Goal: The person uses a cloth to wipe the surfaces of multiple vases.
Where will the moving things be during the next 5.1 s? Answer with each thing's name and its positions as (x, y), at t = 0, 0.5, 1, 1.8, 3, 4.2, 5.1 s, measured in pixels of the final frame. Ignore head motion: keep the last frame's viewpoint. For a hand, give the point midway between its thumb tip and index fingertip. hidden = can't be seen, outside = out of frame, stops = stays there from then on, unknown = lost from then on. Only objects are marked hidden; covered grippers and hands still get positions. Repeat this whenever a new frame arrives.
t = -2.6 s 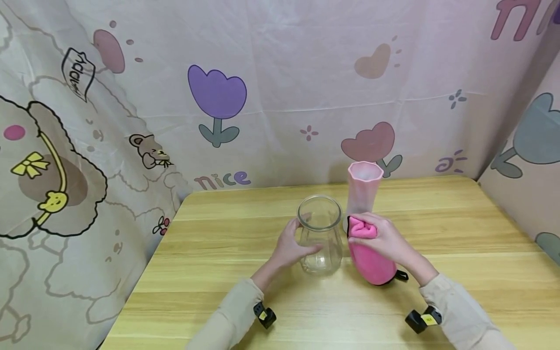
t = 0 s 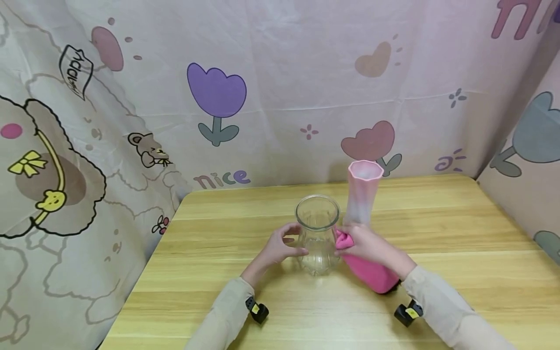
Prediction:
pink cloth with black trim: (368, 266) (371, 272) (363, 240) (367, 260) (374, 273) (376, 263) (378, 266)
left hand: (300, 241) (301, 242) (301, 242) (301, 241) (301, 242) (314, 232) (306, 230)
right hand: (330, 243) (335, 255) (339, 219) (332, 236) (338, 258) (342, 238) (342, 242)

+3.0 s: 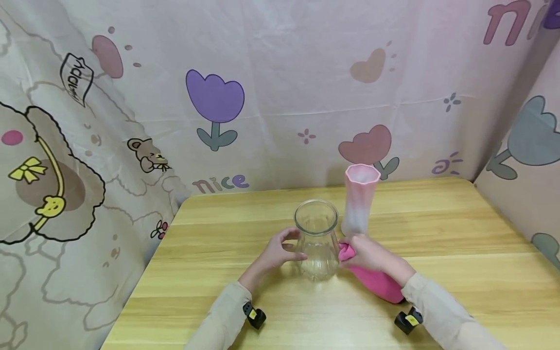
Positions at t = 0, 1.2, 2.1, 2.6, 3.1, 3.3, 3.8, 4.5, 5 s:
pink cloth with black trim: (372, 276) (374, 266) (375, 269) (360, 241) (353, 257) (362, 269) (355, 260) (364, 270) (360, 241)
left hand: (299, 246) (312, 235) (304, 233) (299, 242) stops
right hand: (336, 261) (340, 241) (339, 245) (339, 218) (325, 234) (327, 250) (326, 242) (329, 253) (334, 223)

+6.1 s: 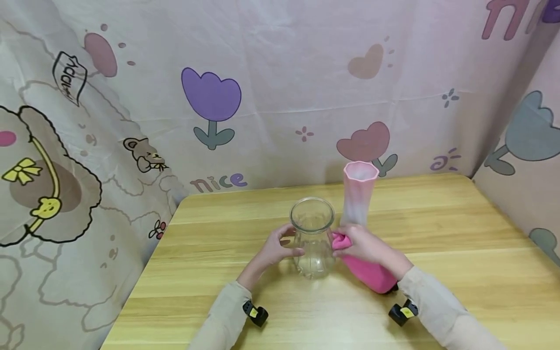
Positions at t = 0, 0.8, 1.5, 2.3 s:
pink cloth with black trim: (365, 267) (353, 256) (376, 271) (408, 259)
right hand: (326, 244) (325, 237) (344, 254) (385, 226)

